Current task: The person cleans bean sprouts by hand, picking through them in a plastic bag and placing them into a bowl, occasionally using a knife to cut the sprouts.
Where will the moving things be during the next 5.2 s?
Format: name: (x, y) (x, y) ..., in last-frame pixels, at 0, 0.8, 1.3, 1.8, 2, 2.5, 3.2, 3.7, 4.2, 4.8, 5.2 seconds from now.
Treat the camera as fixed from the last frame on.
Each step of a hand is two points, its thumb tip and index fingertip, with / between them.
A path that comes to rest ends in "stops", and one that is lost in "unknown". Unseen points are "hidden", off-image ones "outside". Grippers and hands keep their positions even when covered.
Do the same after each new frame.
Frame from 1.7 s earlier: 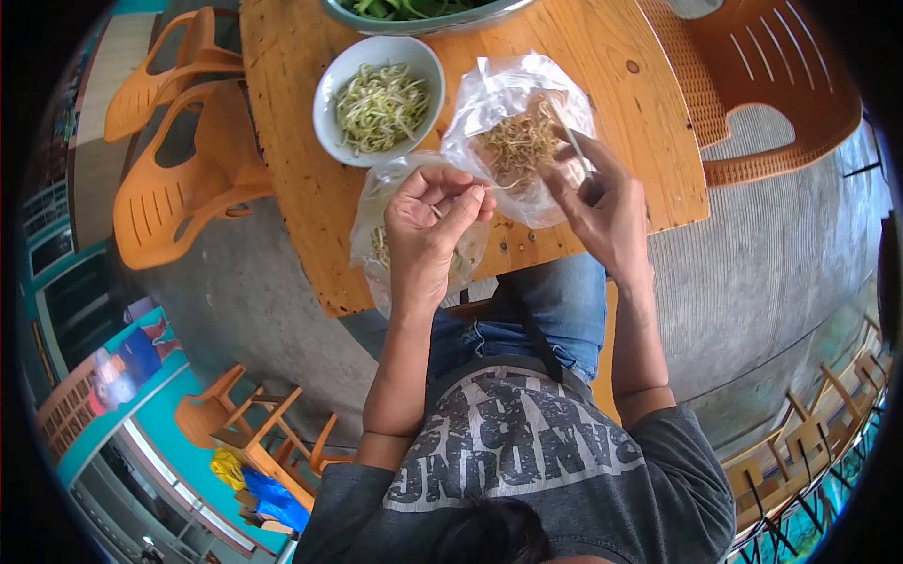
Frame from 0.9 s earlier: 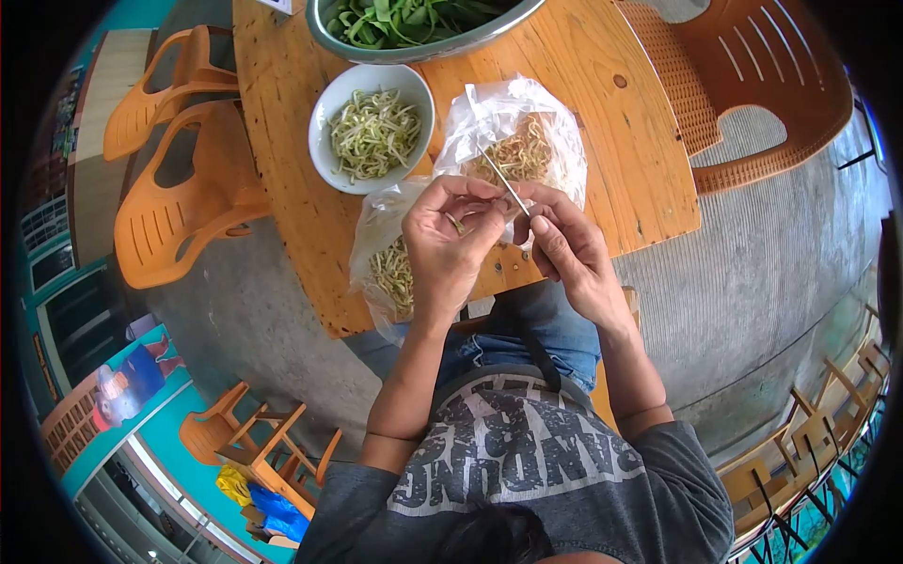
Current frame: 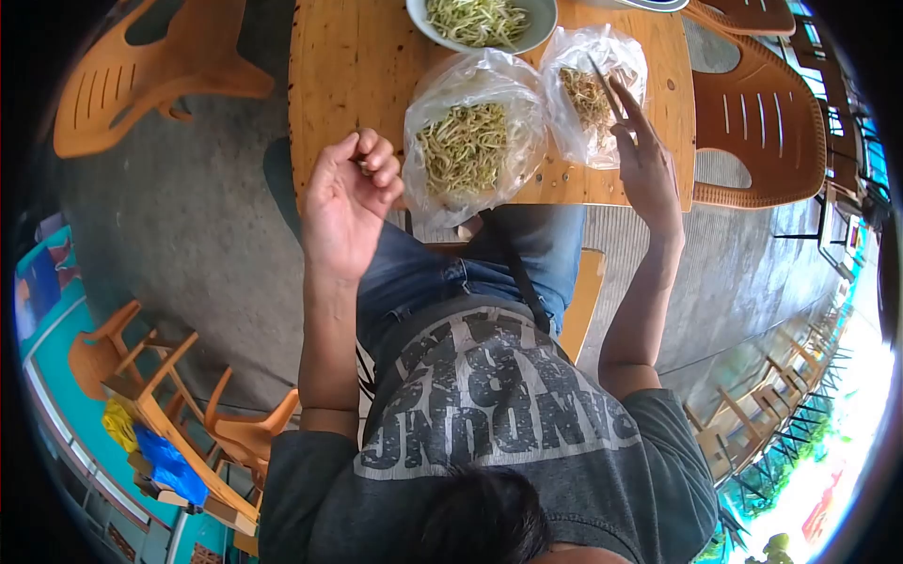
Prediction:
kitchen knife with black handle: (612, 104) (645, 128) (604, 144) (600, 144) (588, 150) (602, 141) (601, 147) (615, 147) (648, 106) (505, 133) (520, 127)
small handful of bean sprouts: (364, 166) (410, 141) (437, 127) (473, 153) (493, 149) (511, 142) (536, 130) (520, 132) (369, 178) (409, 197) (417, 163)
left hand: (346, 141)/(361, 151) (469, 151)/(470, 138) (487, 133)/(487, 128) (525, 143)/(523, 133) (533, 142)/(535, 137) (557, 140)/(556, 139) (576, 142)/(576, 139) (563, 143)/(561, 144) (362, 163)/(379, 151) (405, 164)/(418, 177) (455, 146)/(464, 140)
right hand: (621, 124)/(619, 82) (621, 143)/(627, 134) (572, 147)/(564, 133) (558, 154)/(559, 145) (549, 157)/(552, 148) (617, 161)/(602, 129) (616, 163)/(595, 138) (611, 146)/(600, 127) (622, 122)/(629, 118) (503, 147)/(510, 136) (502, 149)/(506, 136)

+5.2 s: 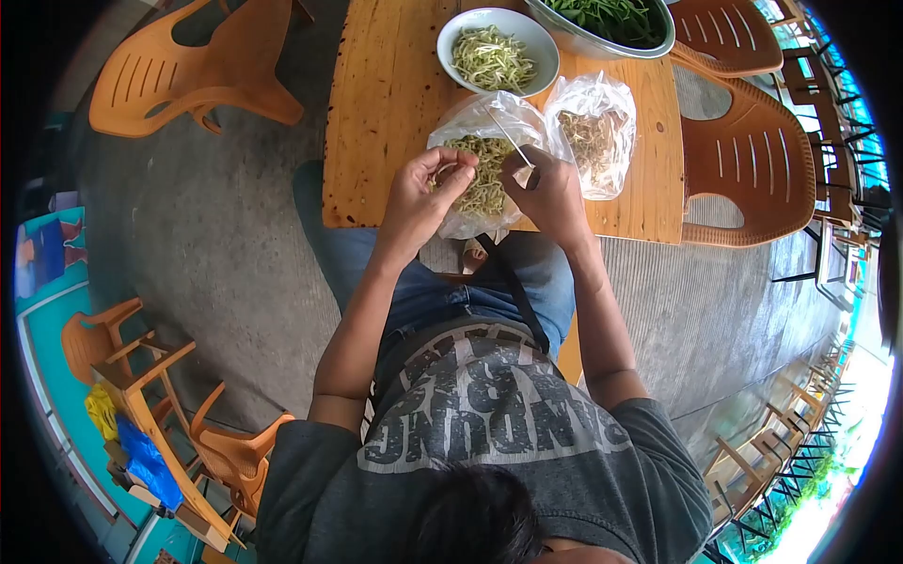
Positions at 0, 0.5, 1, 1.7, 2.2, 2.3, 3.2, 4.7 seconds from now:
kitchen knife with black handle: (523, 158) (523, 157) (531, 150) (552, 153) (547, 156) (546, 157) (557, 161) (559, 164)
small handful of bean sprouts: (437, 178) (435, 174) (450, 173) (439, 173) (456, 172) (462, 172) (458, 168) (486, 179)
left hand: (469, 165)/(477, 162) (467, 165)/(476, 160) (494, 166)/(488, 167) (480, 164)/(480, 156) (492, 158)/(493, 166) (498, 166)/(500, 169) (496, 163)/(495, 158) (500, 164)/(506, 162)
right hand: (508, 176)/(512, 166) (506, 180)/(511, 170) (503, 174)/(511, 162) (522, 164)/(516, 157) (521, 168)/(509, 156) (520, 167)/(507, 154) (520, 176)/(518, 159) (522, 177)/(520, 156)

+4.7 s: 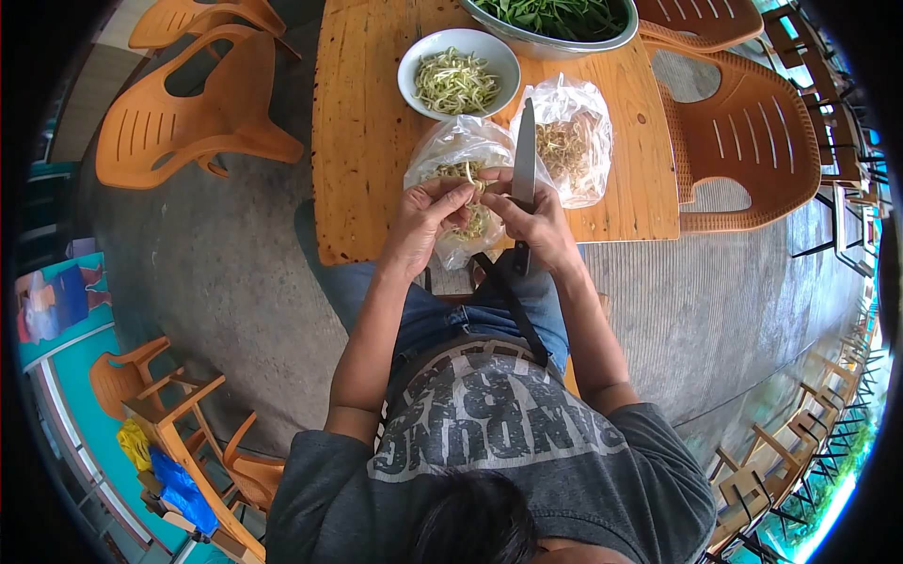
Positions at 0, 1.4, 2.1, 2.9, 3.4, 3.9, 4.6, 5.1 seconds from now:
kitchen knife with black handle: (523, 180) (528, 180) (534, 191) (569, 176) (587, 164) (477, 185) (511, 204) (531, 213)
small handful of bean sprouts: (454, 206) (460, 201) (495, 197) (480, 253) (471, 288) (398, 264) (440, 240) (463, 212)
left hand: (464, 189)/(473, 186) (458, 179)/(464, 176) (504, 164)/(512, 162) (560, 190)/(566, 191) (475, 269)/(488, 268) (385, 232)/(405, 239) (437, 209)/(454, 211) (478, 195)/(484, 190)
right hand: (486, 200)/(485, 178) (491, 200)/(490, 198) (534, 209)/(547, 160) (577, 194)/(577, 180) (569, 172)/(578, 172) (474, 204)/(489, 195) (473, 216)/(472, 204) (500, 218)/(508, 181)

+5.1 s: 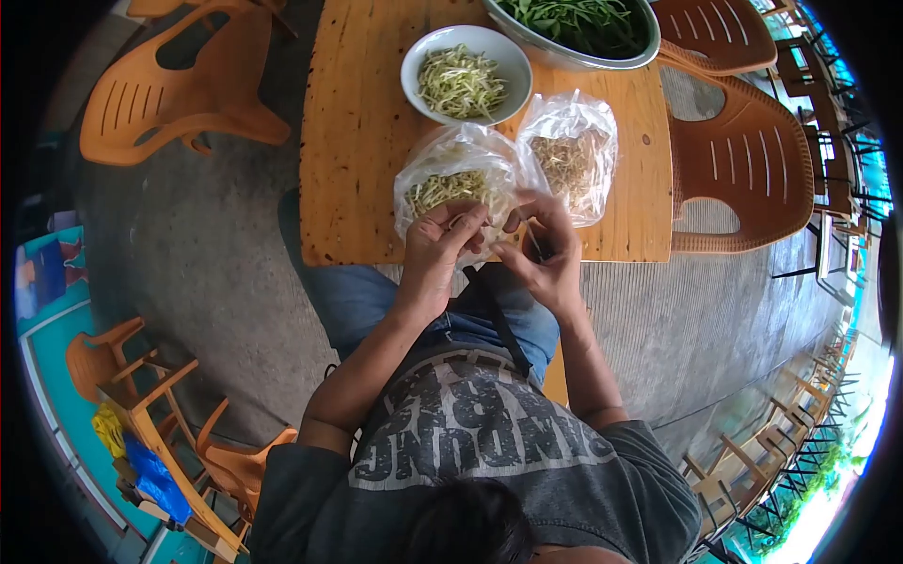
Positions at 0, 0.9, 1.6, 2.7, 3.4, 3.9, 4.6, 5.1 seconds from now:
kitchen knife with black handle: (533, 237) (575, 203) (579, 182) (500, 216) (555, 233) (575, 204) (602, 182) (463, 207)
small handful of bean sprouts: (461, 228) (538, 213) (457, 282) (434, 292) (475, 234) (531, 206) (490, 305) (399, 281)
left hand: (480, 212)/(485, 206) (571, 214)/(575, 207) (457, 264)/(473, 272) (434, 254)/(455, 252) (499, 221)/(504, 217) (568, 206)/(567, 206) (497, 275)/(516, 287) (388, 248)/(412, 256)
right hand: (501, 239)/(512, 200) (584, 219)/(580, 197) (559, 194)/(561, 189) (463, 213)/(468, 204) (557, 231)/(540, 201) (590, 223)/(577, 198) (584, 193)/(601, 212) (466, 226)/(475, 210)

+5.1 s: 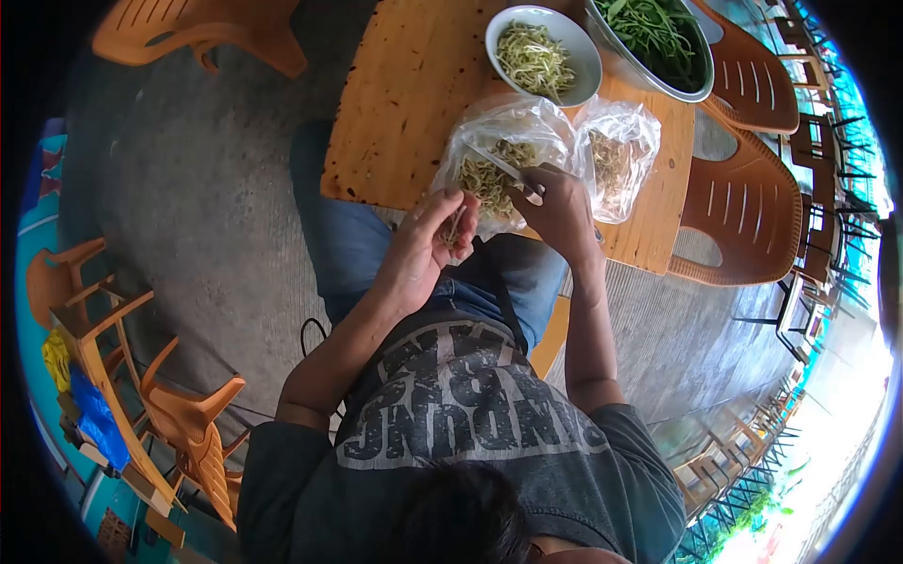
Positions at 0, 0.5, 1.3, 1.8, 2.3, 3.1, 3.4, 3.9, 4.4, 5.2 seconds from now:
kitchen knife with black handle: (514, 175) (588, 178) (566, 235) (624, 207) (620, 202) (629, 180) (520, 170) (580, 213) (609, 224) (616, 205)
small handful of bean sprouts: (453, 230) (482, 240) (517, 208) (593, 196) (594, 192) (504, 252) (461, 238) (483, 242) (529, 208) (582, 194)
left hand: (451, 191)/(472, 206) (493, 208)/(509, 211) (540, 199)/(544, 203) (613, 200)/(615, 199) (614, 200)/(615, 201) (507, 239)/(521, 240) (456, 206)/(467, 225) (501, 203)/(516, 208) (566, 212)/(564, 213) (613, 215)/(608, 211)
right hand: (513, 193)/(524, 181) (549, 182)/(550, 181) (551, 229)/(563, 203) (631, 227)/(621, 198) (624, 223)/(624, 200) (615, 186)/(616, 182) (517, 184)/(527, 174) (532, 217)/(535, 201) (625, 224)/(590, 198) (629, 218)/(616, 197)

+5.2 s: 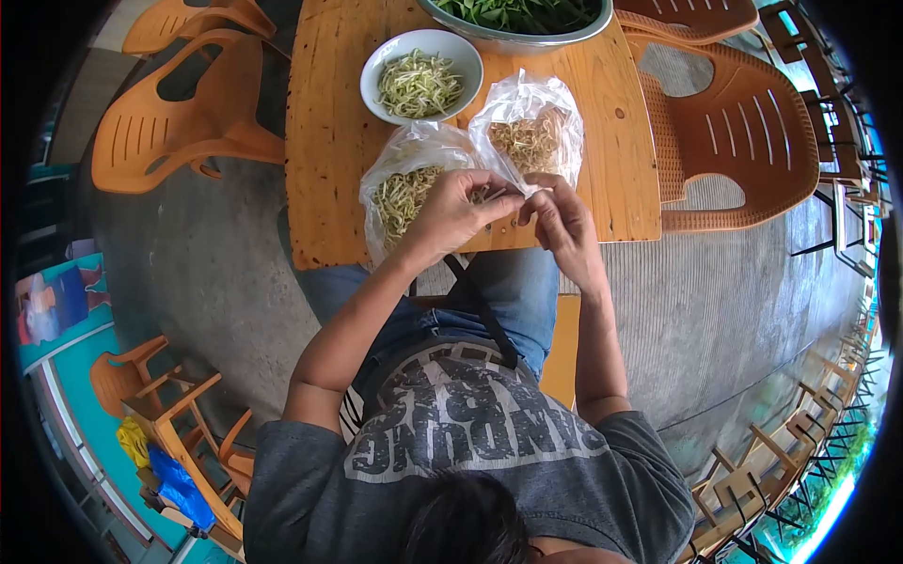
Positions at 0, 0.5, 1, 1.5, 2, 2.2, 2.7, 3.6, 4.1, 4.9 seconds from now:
kitchen knife with black handle: (525, 189) (563, 158) (401, 208) (437, 192) (472, 195) (526, 167) (534, 181) (554, 150) (554, 152) (408, 178)
small handful of bean sprouts: (480, 195) (426, 304) (330, 281) (353, 241) (398, 218) (428, 201) (496, 186) (508, 228) (370, 270) (348, 267)
left hand: (519, 201)/(521, 199) (435, 272)/(447, 293) (323, 252)/(338, 262) (380, 225)/(382, 220) (431, 212)/(433, 205) (448, 183)/(456, 172) (519, 172)/(521, 173) (514, 229)/(528, 222) (363, 239)/(380, 261) (344, 245)/(362, 247)
right hand: (539, 197)/(527, 180) (544, 165)/(549, 161) (394, 227)/(411, 214) (418, 218)/(413, 198) (447, 210)/(451, 157) (501, 185)/(506, 149) (543, 198)/(541, 166) (553, 167)/(555, 152) (540, 161)/(548, 157) (398, 189)/(420, 186)

